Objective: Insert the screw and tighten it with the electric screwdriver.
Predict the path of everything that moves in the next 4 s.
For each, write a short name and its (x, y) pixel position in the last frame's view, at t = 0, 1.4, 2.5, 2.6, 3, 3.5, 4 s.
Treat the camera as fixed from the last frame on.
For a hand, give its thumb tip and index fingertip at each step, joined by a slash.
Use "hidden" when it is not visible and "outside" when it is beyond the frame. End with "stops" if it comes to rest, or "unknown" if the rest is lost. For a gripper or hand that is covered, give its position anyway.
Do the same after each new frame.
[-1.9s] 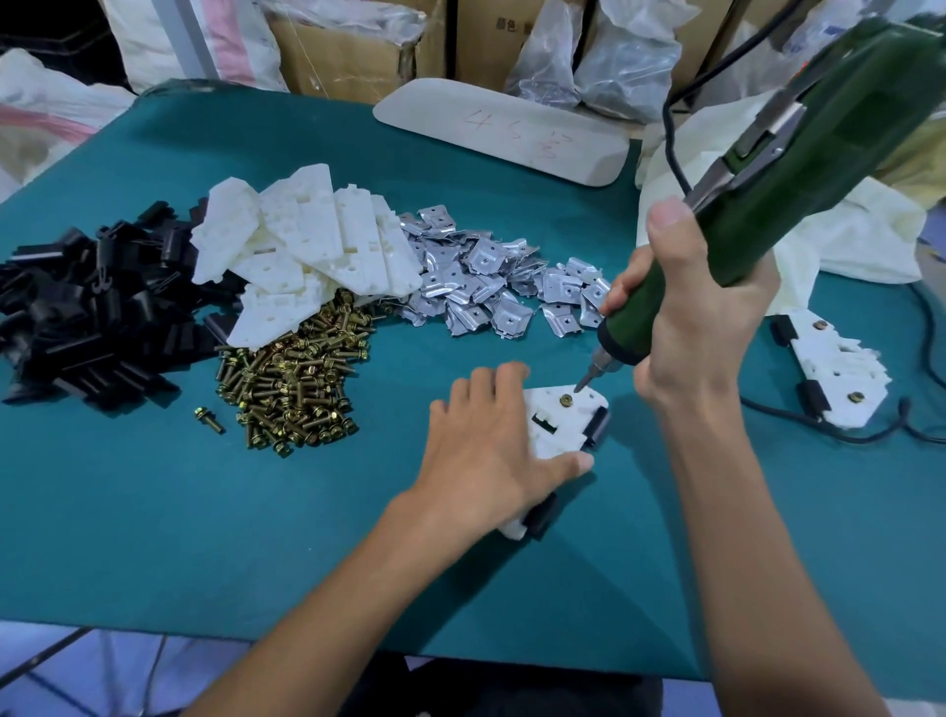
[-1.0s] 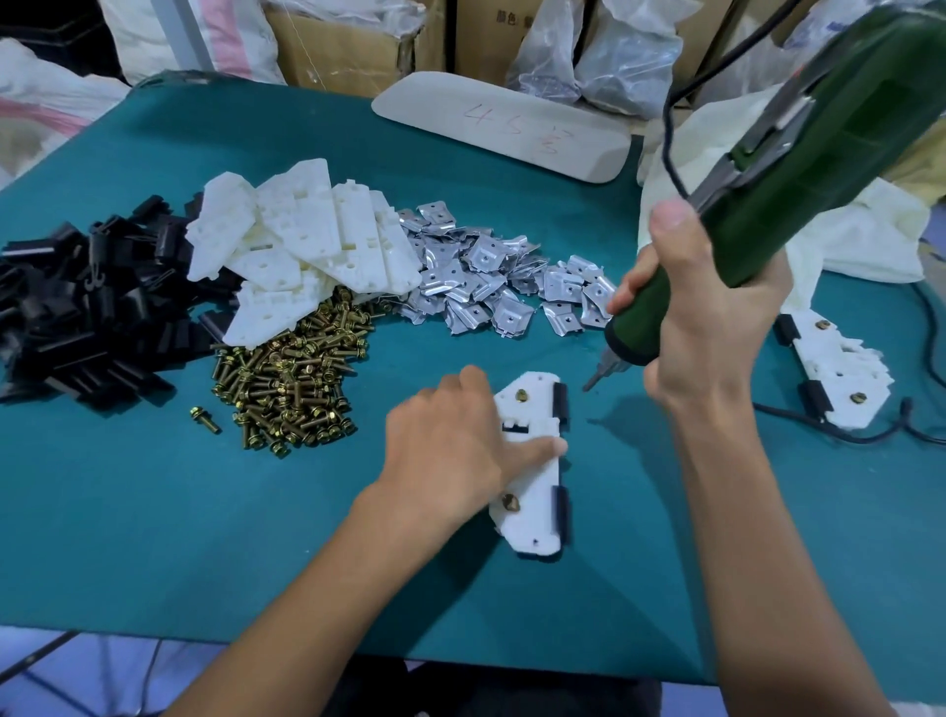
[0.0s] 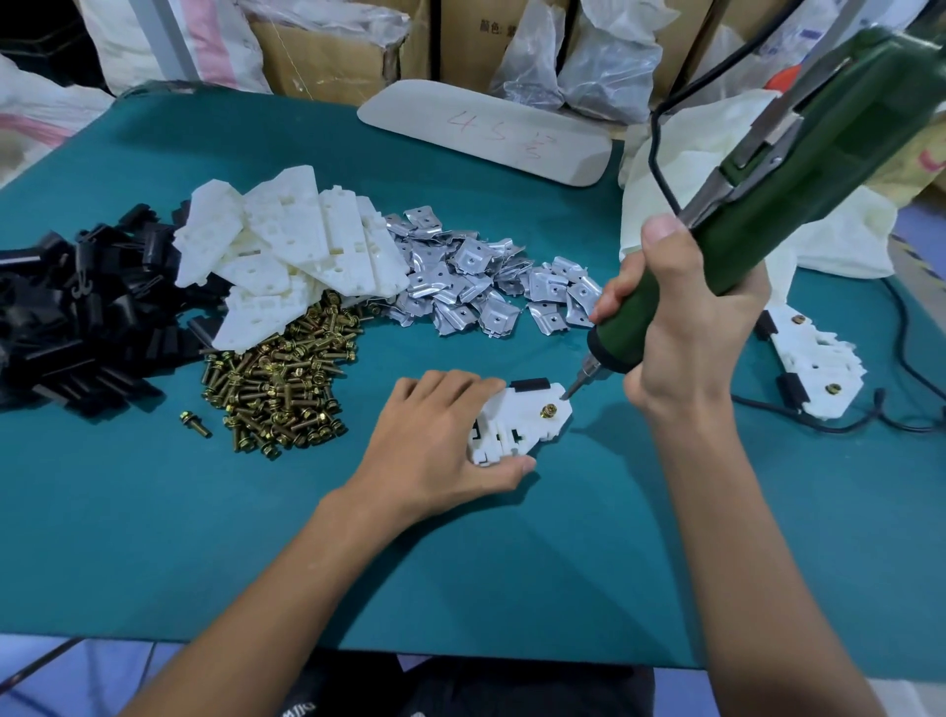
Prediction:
green electric screwdriver: (763, 204) (667, 210) (698, 255) (678, 305) (640, 405) (652, 407) (652, 407)
white plastic plate with black clips and brass screws: (500, 426) (492, 427) (496, 436) (495, 433) (486, 410) (469, 389) (743, 339)
left hand: (531, 459)/(500, 382) (530, 457)/(499, 386) (522, 473)/(494, 401) (521, 471)/(491, 398) (508, 442)/(476, 379) (503, 415)/(461, 366) (492, 394)/(469, 372)
right hand: (643, 220)/(645, 249) (568, 252)/(581, 277) (690, 214)/(661, 249) (661, 267)/(653, 293) (616, 377)/(656, 384) (502, 409)/(463, 391) (751, 312)/(768, 304)

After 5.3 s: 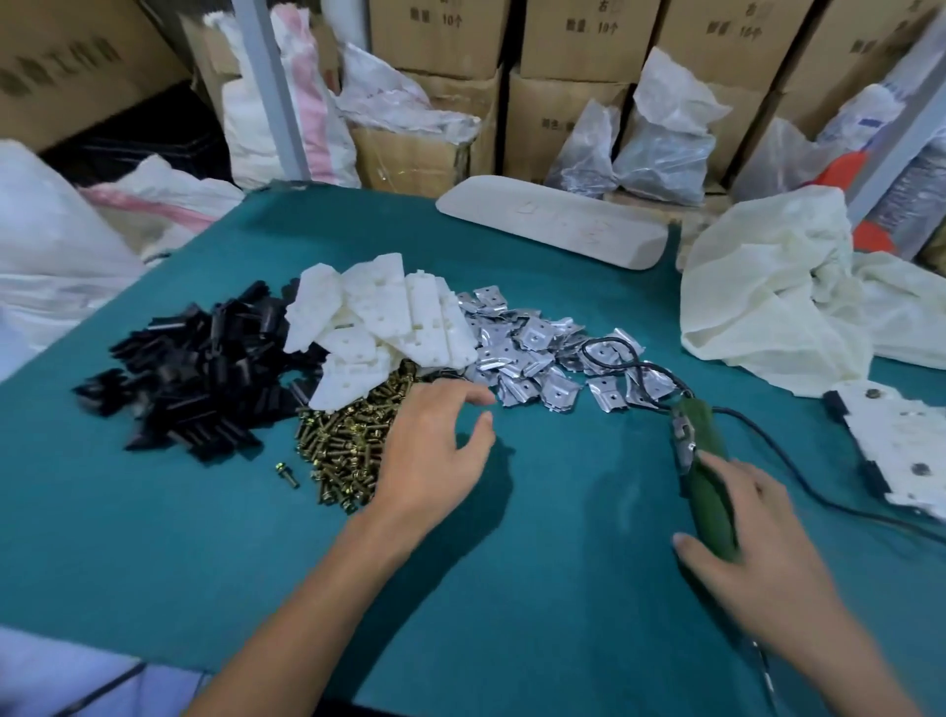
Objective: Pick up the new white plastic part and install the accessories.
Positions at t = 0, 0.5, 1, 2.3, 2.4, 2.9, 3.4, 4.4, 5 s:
green electric screwdriver: (708, 491) (744, 479) (752, 490) stops
white plastic plate: (377, 294) (377, 294) (381, 281) (545, 435) (525, 451) (541, 429) (539, 517) stops
left hand: (486, 414)/(491, 403) (413, 336)/(390, 309) (422, 285)/(358, 261) (561, 450)/(518, 375) (535, 423)/(569, 426) (509, 398)/(524, 423) (481, 448)/(477, 450) (286, 351)/(280, 316) (257, 298)/(246, 268)
right hand: (675, 545)/(692, 465) (704, 499)/(722, 443) (557, 451)/(554, 437) (580, 432)/(559, 424) (582, 431)/(560, 415) (577, 490)/(579, 442) (553, 455)/(563, 424) (563, 457)/(561, 450) (562, 454)/(561, 447)

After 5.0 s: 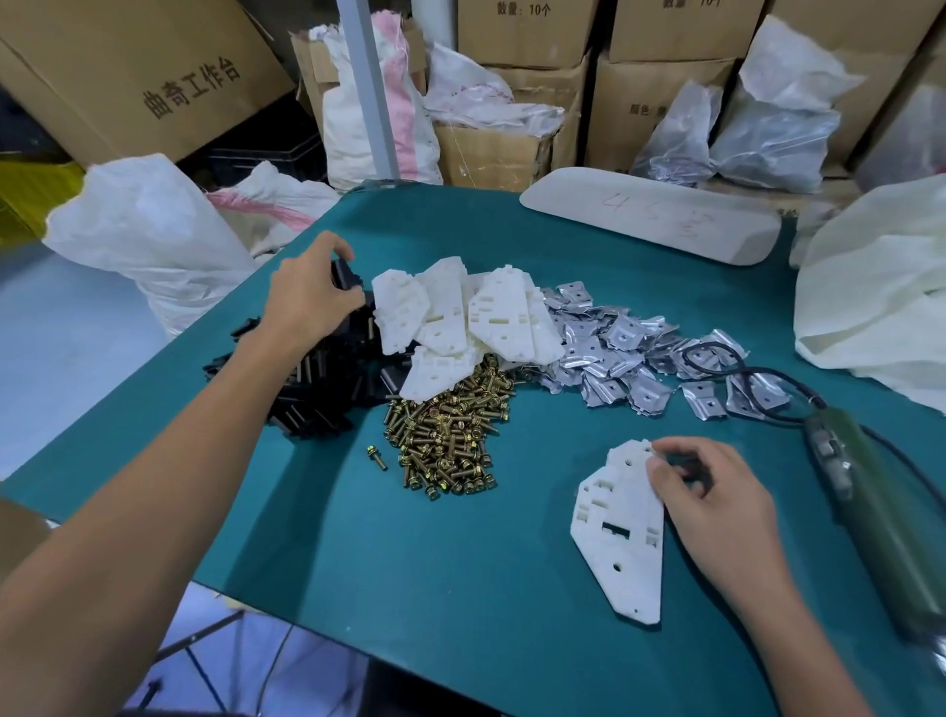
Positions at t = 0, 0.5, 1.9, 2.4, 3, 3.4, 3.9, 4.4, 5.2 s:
white plastic plate: (621, 528) (622, 533) (643, 496) (645, 508) (641, 522) (637, 506) (612, 464) (612, 465) (645, 530)
black plastic clip: (341, 275) (627, 444) (686, 455) (668, 448) (660, 446) (655, 446) (622, 399) (621, 405) (668, 469)
black plastic clip: hidden (585, 406) (573, 419) (573, 419) (612, 452) (639, 475) (673, 505) (646, 512) (668, 587)
left hand: (355, 290)/(347, 263) (628, 426)/(618, 399) (636, 427)/(644, 413) (650, 464)/(652, 414) (631, 477)/(652, 457) (643, 454)/(645, 434) (609, 421)/(599, 393) (613, 427)/(590, 386) (648, 475)/(630, 440)
right hand: (652, 461)/(652, 454) (650, 457)/(641, 423) (693, 446)/(677, 424) (664, 443)/(680, 429) (533, 422)/(553, 406) (557, 372)/(562, 360) (681, 499)/(655, 472) (644, 501)/(651, 488) (667, 484)/(688, 520)

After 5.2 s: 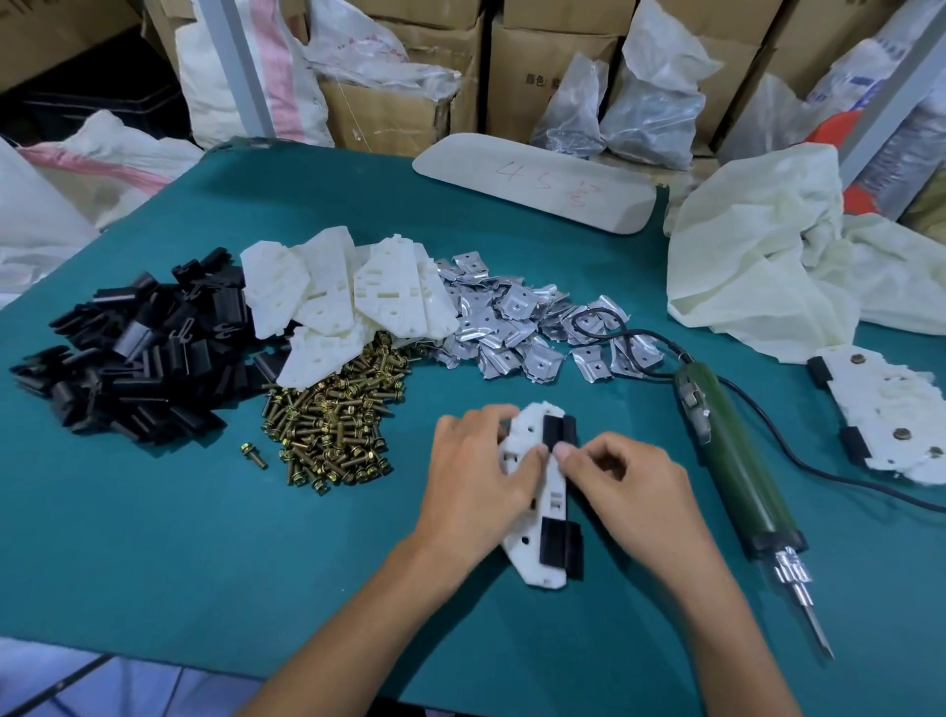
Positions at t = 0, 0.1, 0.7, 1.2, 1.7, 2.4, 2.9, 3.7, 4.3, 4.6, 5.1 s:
white plastic plate: (538, 495) (542, 501) (529, 500) (529, 500) (529, 500) (518, 461) (516, 460) (502, 448) (498, 441) (499, 454) (496, 470)
black plastic clip: (559, 433) (558, 440) (558, 441) (558, 441) (566, 435) (568, 401) (567, 402) (549, 387) (541, 386) (536, 403) (532, 407)
black plastic clip: (560, 545) (567, 546) (563, 544) (563, 544) (563, 544) (541, 512) (534, 513) (511, 502) (508, 493) (517, 504) (521, 510)
silver metal bracket: hidden hidden hidden (532, 407) (542, 426) (545, 392) (541, 395) (520, 381) (511, 377) (512, 397) (508, 401)
left hand: (541, 441)/(523, 409) (543, 446)/(519, 420) (567, 365)/(534, 323) (531, 426)/(534, 333) (538, 445)/(541, 356) (528, 391)/(524, 421) (525, 405)/(527, 414) (493, 382)/(511, 402) (483, 379)/(503, 404) (483, 389)/(494, 418) (544, 370)/(516, 333)
right hand: (557, 448)/(577, 480) (570, 415)/(580, 444) (604, 370)/(597, 371) (595, 414)/(582, 428) (575, 418)/(567, 423) (557, 398)/(573, 388) (556, 401)/(575, 394) (540, 418)/(545, 358) (529, 421)/(548, 372) (550, 418)/(564, 364) (585, 387)/(582, 372)

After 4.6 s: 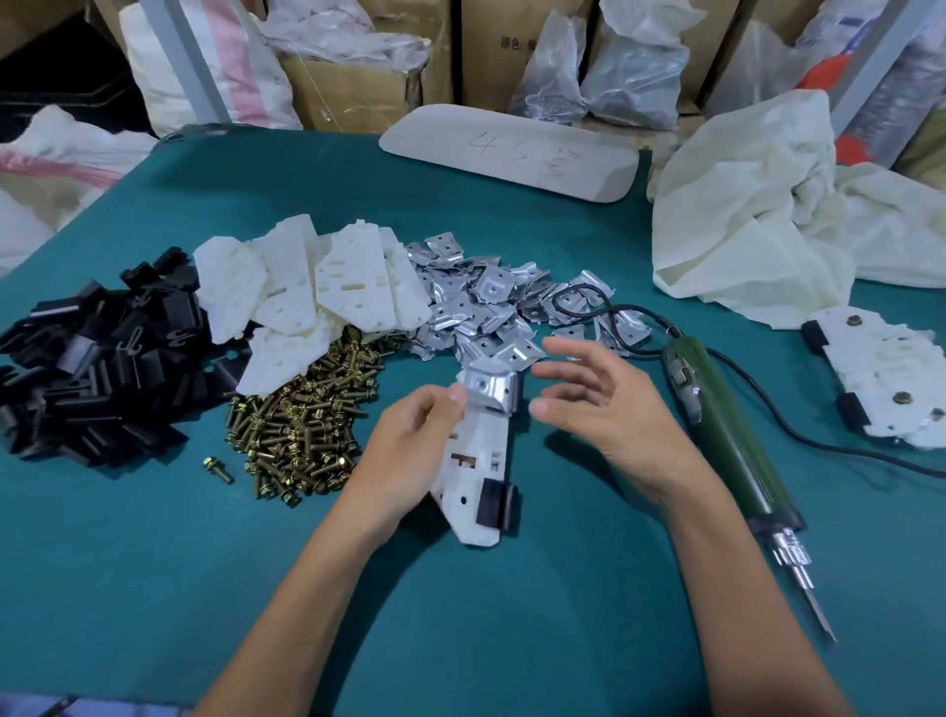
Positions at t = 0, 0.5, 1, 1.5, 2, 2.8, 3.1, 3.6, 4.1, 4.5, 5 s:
white plastic plate: (473, 455) (468, 475) (468, 475) (468, 475) (468, 475) (466, 471) (463, 471) (463, 469) (462, 468) (469, 470) (510, 344)
black plastic clip: (514, 393) (510, 399) (504, 406) (498, 413) (498, 413) (494, 409) (489, 408) (485, 400) (487, 402) (502, 403) (566, 296)
black plastic clip: (498, 504) (502, 512) (502, 512) (502, 512) (508, 509) (510, 501) (506, 506) (513, 505) (510, 508) (516, 510) (542, 407)
silver metal bracket: (489, 389) (484, 394) (478, 401) (470, 408) (470, 408) (463, 404) (458, 407) (454, 403) (457, 404) (471, 404) (539, 286)
silver metal bracket: hidden hidden (509, 366) (467, 501) (471, 505) (471, 493) (476, 500) (477, 504) (474, 505) (477, 506) (514, 397)
left hand: (457, 383)/(472, 412) (521, 358)/(490, 320) (518, 381)/(499, 303) (469, 530)/(479, 401) (479, 534)/(496, 413) (486, 517)/(498, 409) (475, 522)/(494, 424) (476, 534)/(470, 459) (476, 534)/(468, 474) (478, 534)/(474, 476) (493, 403)/(483, 340)
right hand: (530, 409)/(542, 350) (567, 372)/(563, 356) (571, 384)/(565, 373) (531, 495)/(507, 484) (510, 498)/(504, 488) (515, 494)/(506, 488) (515, 499)/(505, 490) (515, 499)/(520, 482) (514, 501)/(513, 486) (504, 498)/(525, 480) (531, 400)/(547, 372)

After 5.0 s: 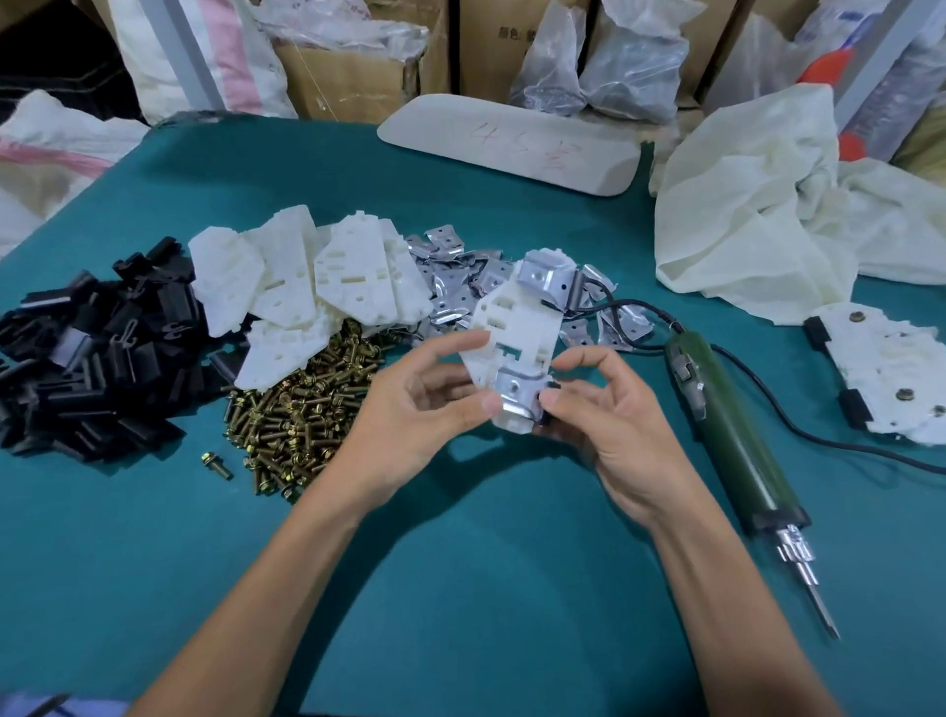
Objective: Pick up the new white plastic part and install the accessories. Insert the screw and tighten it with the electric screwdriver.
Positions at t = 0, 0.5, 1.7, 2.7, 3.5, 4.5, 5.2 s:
white plastic plate: (517, 339) (509, 341) (483, 359) (482, 355) (488, 425) (497, 450) (497, 450)
black plastic clip: (573, 290) (563, 292) (524, 310) (509, 301) (450, 388) hidden (552, 495)
black plastic clip: (548, 402) (543, 403) (533, 389) (545, 385) (559, 445) (446, 479) (446, 479)
silver metal bracket: (545, 279) (533, 284) (492, 306) (475, 298) hidden hidden hidden
silver metal bracket: (519, 392) (512, 394) (492, 390) (506, 390) hidden hidden hidden
left hand: (498, 398)/(488, 334) (489, 409)/(478, 350) (446, 375)/(478, 363) (454, 376)/(468, 358) (504, 428)/(460, 424) (335, 374)/(331, 358) (373, 394)/(377, 386)
right hand: (536, 395)/(552, 367) (538, 396)/(537, 372) (527, 414)/(513, 355) (528, 420)/(526, 347) (540, 466)/(538, 440) (370, 364)/(366, 361) (511, 366)/(507, 375)

